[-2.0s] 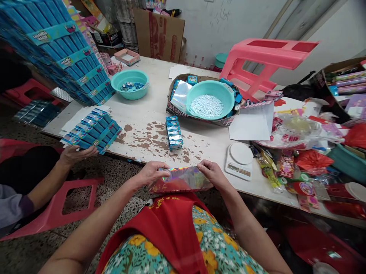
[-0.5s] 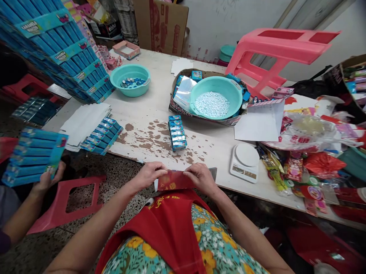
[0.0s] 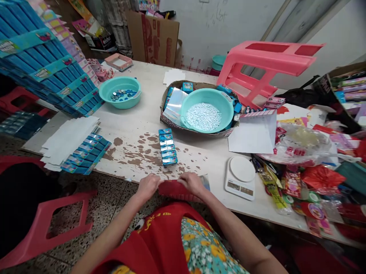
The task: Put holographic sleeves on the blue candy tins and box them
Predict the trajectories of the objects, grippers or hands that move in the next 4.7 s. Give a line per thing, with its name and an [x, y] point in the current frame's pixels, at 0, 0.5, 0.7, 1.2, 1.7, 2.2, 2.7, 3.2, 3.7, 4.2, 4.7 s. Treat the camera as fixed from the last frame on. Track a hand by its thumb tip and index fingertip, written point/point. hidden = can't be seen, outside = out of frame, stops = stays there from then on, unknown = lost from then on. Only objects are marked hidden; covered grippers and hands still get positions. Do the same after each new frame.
holographic sticker sheet: [180, 189] [186, 184] [185, 182] [183, 180] [184, 182] [181, 180] [181, 180] [181, 180] [187, 179] [185, 178] [187, 176]
holographic strip: hidden hidden hidden hidden [183, 170] [173, 153] [161, 135] [165, 136] stops
left hand: [163, 181]/[159, 184] [179, 170]/[177, 174] [179, 169]/[178, 173] [178, 168]/[178, 172] [179, 168]/[177, 171] [172, 155]/[172, 159] [157, 136]/[158, 135] [160, 141]/[159, 141] [181, 170]/[182, 171] [184, 166]/[184, 169] [187, 162]/[191, 160]
right hand: [179, 180]/[179, 182] [189, 170]/[189, 162] [186, 175]/[184, 167] [183, 175]/[182, 166] [188, 172]/[189, 174] [177, 149]/[179, 152] [167, 134]/[167, 136] [170, 134]/[172, 132] [189, 171]/[191, 171] [189, 172]/[185, 166] [193, 161]/[196, 163]

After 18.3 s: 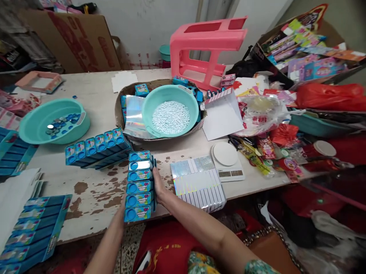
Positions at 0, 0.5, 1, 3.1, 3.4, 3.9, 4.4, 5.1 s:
holographic sticker sheet: [197, 183] [197, 183] [198, 186] [178, 202] [181, 207] [177, 202] [180, 200] [180, 202]
stack of blue candy tins: hidden [124, 191] [123, 189] [132, 177] stops
holographic strip: hidden [124, 170] [119, 169] [126, 162] [128, 171] stops

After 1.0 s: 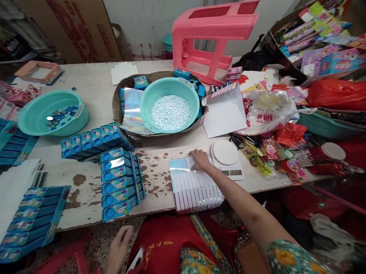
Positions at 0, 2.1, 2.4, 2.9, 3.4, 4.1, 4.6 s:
holographic sticker sheet: [194, 183] [173, 199] [175, 203] [172, 198] stops
stack of blue candy tins: [119, 183] [128, 172] stops
holographic strip: [116, 164] [122, 157] [124, 165] stops
left hand: [137, 229]/[138, 230] [141, 198]/[135, 198] [161, 207]/[164, 196] [161, 189]/[164, 191] stops
right hand: [191, 168]/[190, 154] [169, 186]/[171, 188] [170, 190]/[172, 191] [169, 189]/[165, 183] [173, 196]/[164, 187] [173, 198]/[164, 189] [170, 198]/[172, 198]

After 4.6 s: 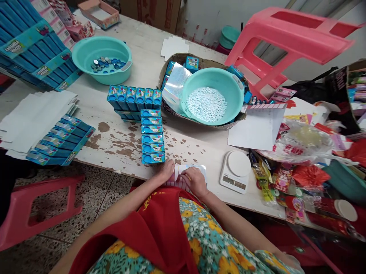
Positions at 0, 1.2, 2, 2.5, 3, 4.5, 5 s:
holographic sticker sheet: [182, 177] [176, 177] [176, 177] [181, 178] [184, 178] [177, 172] [177, 172]
holographic strip: [177, 172] [148, 165] [150, 157] stops
left hand: [174, 164]/[175, 168] [138, 164]/[136, 174] [144, 166]/[140, 152] [171, 181]/[175, 181] [186, 164]/[183, 168] [141, 146]/[141, 146] [145, 171]/[140, 156]
right hand: [182, 174]/[182, 176] [156, 161]/[157, 161] [154, 156]/[165, 150] [191, 174]/[193, 170] [191, 170]/[189, 162] [154, 145]/[157, 146] [179, 142]/[177, 140]

